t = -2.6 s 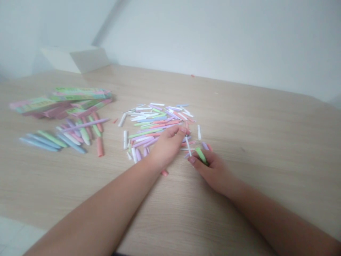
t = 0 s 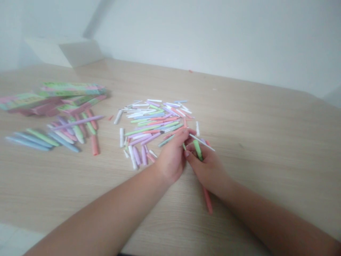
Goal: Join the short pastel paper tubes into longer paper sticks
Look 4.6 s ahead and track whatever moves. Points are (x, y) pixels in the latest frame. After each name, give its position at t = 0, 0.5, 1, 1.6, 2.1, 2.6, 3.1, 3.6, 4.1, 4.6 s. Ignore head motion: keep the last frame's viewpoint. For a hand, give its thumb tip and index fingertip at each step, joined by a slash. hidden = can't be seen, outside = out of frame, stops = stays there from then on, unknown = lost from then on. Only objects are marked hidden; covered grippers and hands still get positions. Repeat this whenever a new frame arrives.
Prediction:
short green tube: (198, 149) (197, 151) (206, 150) (210, 146) (200, 145) (200, 148) (203, 145) (192, 128) (202, 134) (189, 116)
thin white stick: (202, 142) (186, 133) (185, 135) (184, 137) (180, 134) (183, 138) (186, 141) (176, 127) (193, 140) (182, 125)
left hand: (189, 131)/(193, 134) (174, 119)/(179, 121) unknown
right hand: (186, 152)/(186, 155) (185, 154)/(184, 156) (191, 151)/(190, 153) (195, 146)/(192, 145) (196, 148)/(192, 155) (192, 149)/(190, 154) (193, 152)/(188, 146) (201, 168)/(203, 143) unknown

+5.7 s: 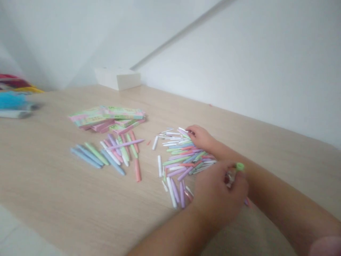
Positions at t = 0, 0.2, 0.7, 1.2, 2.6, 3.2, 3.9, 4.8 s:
short green tube: (240, 167) (248, 177) (265, 216) (252, 213) (230, 211) (230, 211) (245, 202) (231, 182)
thin white stick: (230, 178) (237, 181) (255, 209) hidden (245, 203) (241, 199) (248, 191) (233, 174)
left hand: (242, 171)/(242, 173) (250, 181)/(249, 181) (263, 218)/(269, 216) (246, 186)/(247, 203) (242, 172)/(240, 197) (229, 164)/(234, 190) (270, 215)/(255, 194) (244, 182)/(237, 194)
right hand: (189, 134)/(185, 132) (215, 144)/(211, 142) (256, 216)/(249, 205) (254, 214)/(248, 201) (234, 227)/(231, 224) (235, 228)/(231, 224) (242, 220)/(236, 215) (256, 204)/(249, 200)

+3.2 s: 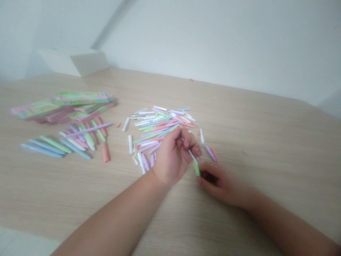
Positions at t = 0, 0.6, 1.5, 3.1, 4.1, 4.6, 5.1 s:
short green tube: (197, 169) (207, 159) (193, 143) hidden hidden hidden hidden
thin white stick: (191, 153) (208, 148) (195, 136) (212, 159) (209, 161) stops
left hand: (181, 124)/(184, 147) (221, 162)/(216, 150) (203, 140)/(200, 153) (208, 158)/(200, 165) (222, 164)/(206, 163) (215, 162)/(214, 136) (217, 165)/(203, 163)
right hand: (199, 181)/(197, 179) (206, 174)/(202, 171) (222, 159)/(218, 158) (225, 161)/(228, 145) (188, 103)/(183, 102) (139, 130)/(142, 130) (207, 124)/(203, 119)

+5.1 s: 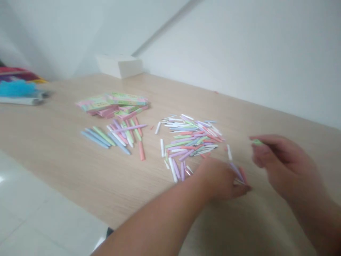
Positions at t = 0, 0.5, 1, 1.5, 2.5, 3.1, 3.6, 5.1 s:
thin white stick: (240, 182) (233, 180) (231, 181) hidden hidden hidden hidden hidden
long green tube: (257, 143) (265, 195) (259, 195) (251, 190) (245, 187) (246, 187) (244, 188) (250, 183)
left hand: (255, 189)/(233, 182) (248, 187)/(221, 182) (249, 188)/(220, 182) (238, 189)/(232, 184) (245, 190)/(245, 187) (244, 191)/(242, 189) (243, 192)/(243, 187) (253, 188)/(239, 180)
right hand: (252, 146)/(247, 140) (257, 196)/(251, 189) (251, 195)/(244, 187) (248, 192)/(244, 188) (256, 190)/(251, 189) (256, 190)/(255, 192) unknown

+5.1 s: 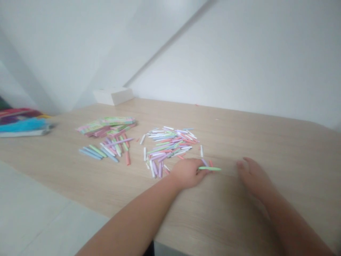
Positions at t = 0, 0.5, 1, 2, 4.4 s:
long green tube: (210, 169) (206, 163) (201, 155) (196, 161) (196, 159)
left hand: (209, 171)/(205, 169) (206, 164)/(196, 168) (198, 156)/(196, 159) (192, 161)/(190, 163) (193, 160)/(188, 163)
right hand: (238, 162)/(239, 158) (201, 170)/(203, 158) (191, 163)/(188, 148) (196, 162)/(193, 160) (309, 208)/(298, 188)

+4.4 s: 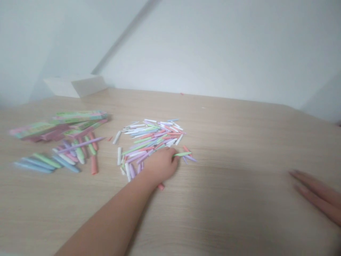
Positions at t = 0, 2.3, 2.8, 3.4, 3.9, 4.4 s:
long green tube: (183, 154) (180, 152) (181, 152) (178, 144) (170, 136) (148, 125)
short purple tube: (190, 158) (190, 158) (190, 158) (190, 158) (174, 152) (174, 152)
left hand: (179, 156)/(175, 159) (178, 156)/(173, 155) (179, 156)/(174, 155) (174, 148)/(173, 152) (167, 141)/(168, 145) (144, 132)/(147, 134)

